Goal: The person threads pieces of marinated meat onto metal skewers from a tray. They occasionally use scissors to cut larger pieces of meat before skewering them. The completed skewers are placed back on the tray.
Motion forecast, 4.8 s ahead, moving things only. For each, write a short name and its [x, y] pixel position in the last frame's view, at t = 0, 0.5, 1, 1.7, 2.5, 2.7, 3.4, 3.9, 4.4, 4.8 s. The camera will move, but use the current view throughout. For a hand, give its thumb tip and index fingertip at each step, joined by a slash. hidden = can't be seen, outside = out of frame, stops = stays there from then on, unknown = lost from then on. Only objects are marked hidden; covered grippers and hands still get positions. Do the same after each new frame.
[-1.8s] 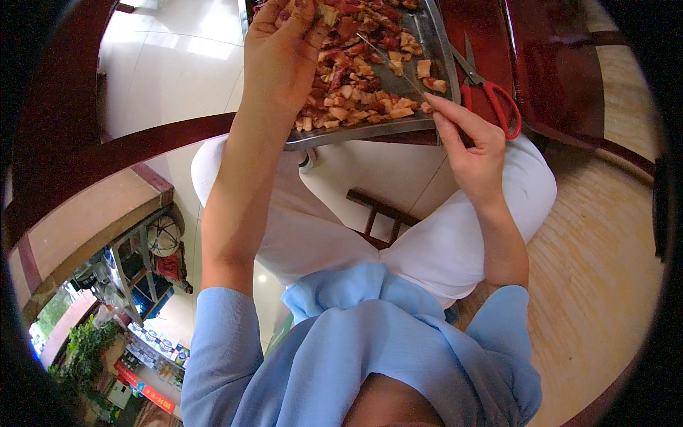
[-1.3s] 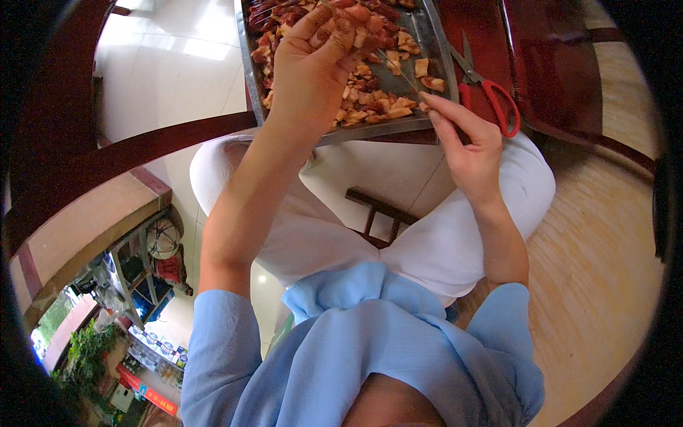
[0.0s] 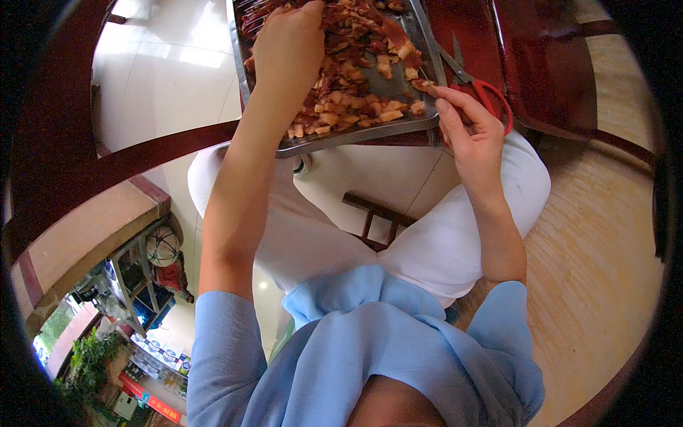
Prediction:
metal skewer: [403, 52] [425, 55] [425, 54] [434, 53] [446, 49] [444, 49] [387, 65] stops
meat strip with fatty end: [397, 41] [415, 37] [417, 37] [425, 35] [439, 31] [436, 31] [385, 63] stops
red meat piece: hidden hidden hidden hidden hidden outside [316, 0] [330, 7] [321, 3] [331, 9]
left hand: [308, 29]/[311, 4] [274, 18]/[266, 1] [320, 33]/outside [318, 8]/outside [354, 30]/[369, 2] [341, 8]/outside outside [305, 0]/outside stops
right hand: [438, 105]/[432, 90] [448, 103]/[441, 89] [450, 101]/[441, 86] [455, 103]/[447, 88] [463, 99]/[455, 84] [461, 103]/[452, 89] [431, 120]/[425, 110] stops

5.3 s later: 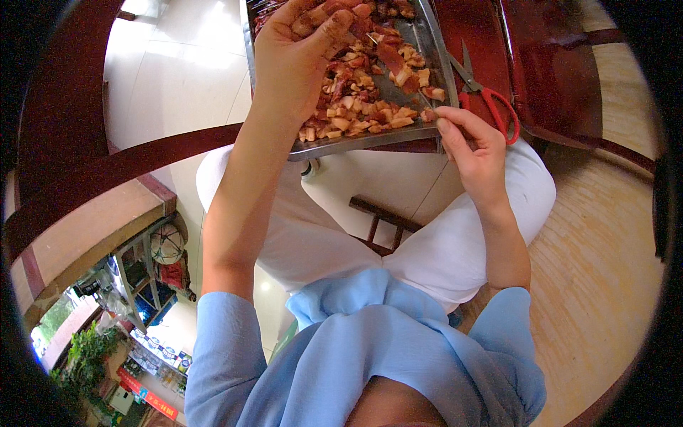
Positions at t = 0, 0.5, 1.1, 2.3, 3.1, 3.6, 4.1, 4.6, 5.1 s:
red-handled scissors: [481, 91] [481, 91] [481, 91] [481, 91] [481, 91] [481, 91] [481, 91] [481, 91] [506, 73]
metal skewer: [402, 73] [403, 73] [399, 69] [404, 66] [391, 37] outside hidden hidden hidden
red meat piece: [357, 25] [355, 25] [368, 37] [381, 43] hidden hidden hidden hidden hidden
left hand: [335, 5]/outside [327, 2]/outside [309, 1]/outside [381, 36]/[384, 18] [383, 68]/[371, 29] [372, 66]/[383, 20] [353, 79]/[360, 35] [345, 56]/[349, 10] [334, 46]/outside
right hand: [439, 125]/[433, 115] [443, 124]/[437, 114] [440, 120]/[432, 109] [439, 116]/[427, 109] [430, 76]/[425, 68] outside outside [480, 107]/[491, 68] [499, 87]/[509, 70]

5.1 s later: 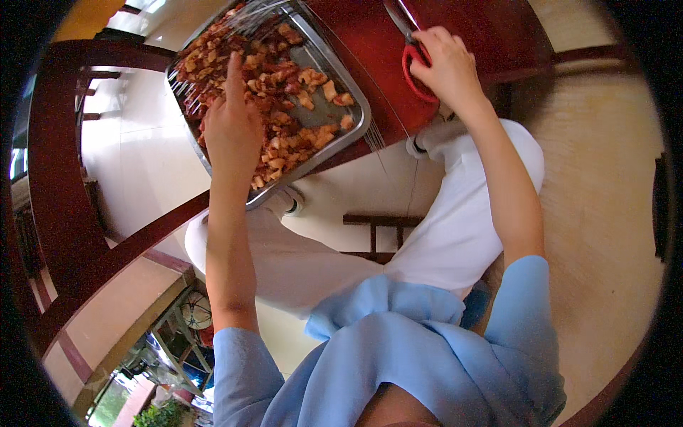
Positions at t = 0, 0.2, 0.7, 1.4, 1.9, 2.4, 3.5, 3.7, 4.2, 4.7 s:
red-handled scissors: [412, 43] [428, 49] [432, 36] stops
metal skewer: hidden hidden hidden [345, 220] [363, 128] [305, 104] [302, 102] [303, 100] [302, 99] [310, 90]
pale fatty meat cube: hidden hidden hidden hidden hidden [236, 81] [243, 82] [249, 88] [276, 92] [284, 80]
left hand: [248, 101]/[239, 53] [261, 100]/[245, 52] [241, 96]/[235, 56] [234, 86]/[263, 60] [265, 97]/[268, 72] [222, 87]/[228, 68] [227, 87]/[233, 68] [241, 88]/[246, 68] [227, 82]/[234, 64] [248, 86]/[250, 68]
right hand: [415, 58]/[417, 37] [433, 44]/[432, 32] [405, 141]/[398, 101] [360, 243]/[349, 226] [372, 135]/[361, 128] [370, 140]/[353, 123] [368, 143]/[354, 128] [368, 139]/[354, 124] [359, 134]/[346, 117] [366, 127]/[352, 110]

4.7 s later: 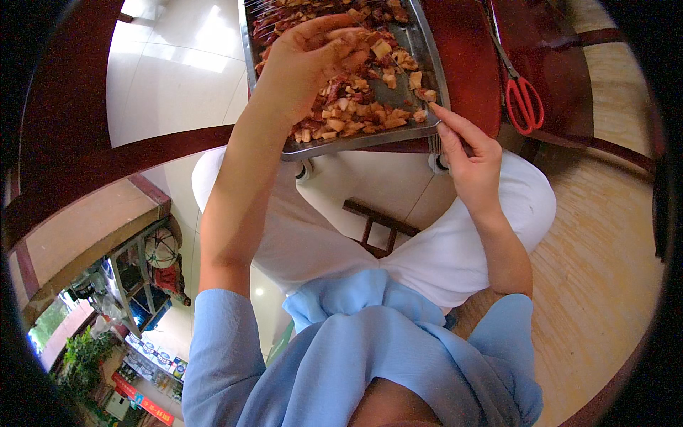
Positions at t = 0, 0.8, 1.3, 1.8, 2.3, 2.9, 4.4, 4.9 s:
metal skewer: [401, 70] [394, 78] [393, 78] [392, 78] [410, 100] [446, 87] [404, 75] [403, 72]
pale fatty meat cube: [381, 49] [372, 58] [372, 58] [372, 58] [422, 108] [445, 85] [425, 99] [424, 99]
long red meat strip: hidden hidden hidden hidden hidden hidden [340, 19] [328, 7]
left hand: [347, 35]/[351, 19] [325, 20]/[332, 5] [320, 17]/[330, 4] [327, 26]/[336, 12] [414, 94]/[419, 77] [370, 55]/[382, 34] [334, 13]/outside [328, 14]/[338, 0]
right hand: [440, 129]/[433, 108] [436, 132]/[428, 112] [436, 133]/[429, 115] [435, 133]/[427, 114] [441, 132]/[437, 127] [457, 115]/[453, 113] [447, 133]/[443, 123] [445, 135]/[442, 124]

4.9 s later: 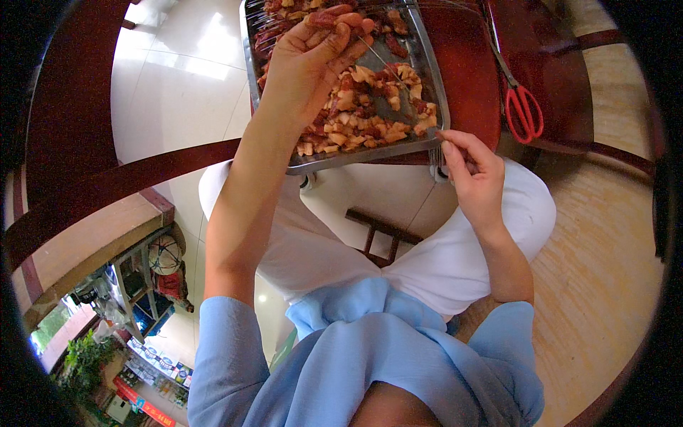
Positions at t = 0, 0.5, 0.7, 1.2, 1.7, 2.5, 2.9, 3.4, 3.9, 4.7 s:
metal skewer: [403, 85] [405, 90] [403, 90] [404, 92] [402, 95] [390, 103] [404, 93] [406, 95] [398, 84] [398, 88]
pale fatty meat cube: [425, 112] [424, 114] [424, 115] [424, 117] [422, 118] [413, 128] [425, 117] [426, 116] [422, 115] [418, 114]
long red meat strip: [329, 21] [343, 26] [345, 31] [349, 38] [351, 42] [349, 46] [362, 52] [376, 65] [395, 80] [388, 78]
left hand: [329, 28]/[339, 14] [349, 36]/[362, 23] [328, 15]/[340, 5] [318, 28]/[330, 15] [321, 36]/[328, 22] [326, 39]/[330, 24] [336, 41]/[347, 29] [359, 53]/[373, 39] [385, 66]/[387, 47] [367, 55]/[375, 37]
right hand: [445, 147]/[442, 137] [445, 148]/[442, 137] [447, 148]/[444, 137] [447, 145]/[440, 134] [443, 149]/[440, 140] [433, 154]/[425, 148] [450, 143]/[445, 132] [449, 143]/[445, 130] [439, 144]/[434, 131] [435, 142]/[429, 131]

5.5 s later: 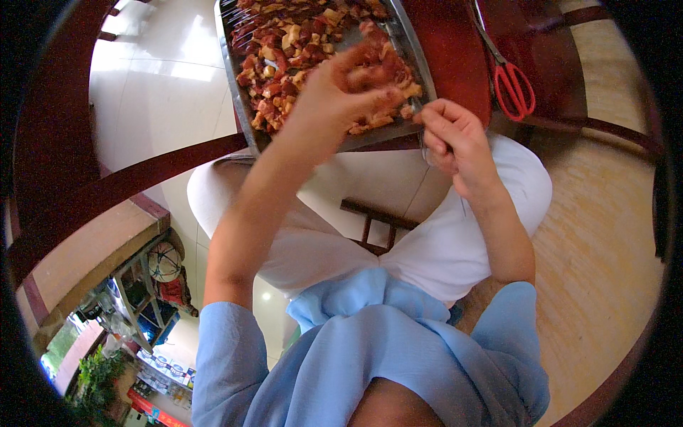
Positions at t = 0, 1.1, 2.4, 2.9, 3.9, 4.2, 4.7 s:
metal skewer: [397, 70] [438, 62] [391, 80] [388, 78] [338, 50] [321, 42] outside
pale fatty meat cube: [411, 91] [441, 70] [412, 99] [412, 99] [347, 61] hidden hidden
long red meat strip: [393, 64] [430, 47] [390, 77] [388, 78] hidden hidden hidden
left hand: [390, 81]/[377, 51] [356, 83]/[380, 51] [299, 17]/[310, 1] [328, 29]/[335, 13] [319, 37]/[316, 15] [317, 46]/[312, 24] [327, 70]/[327, 33]
right hand: [427, 112]/[420, 120] [454, 100]/[445, 97] [435, 125]/[431, 126] [434, 126]/[430, 127] [376, 87]/[374, 86] [357, 74]/[354, 74] outside

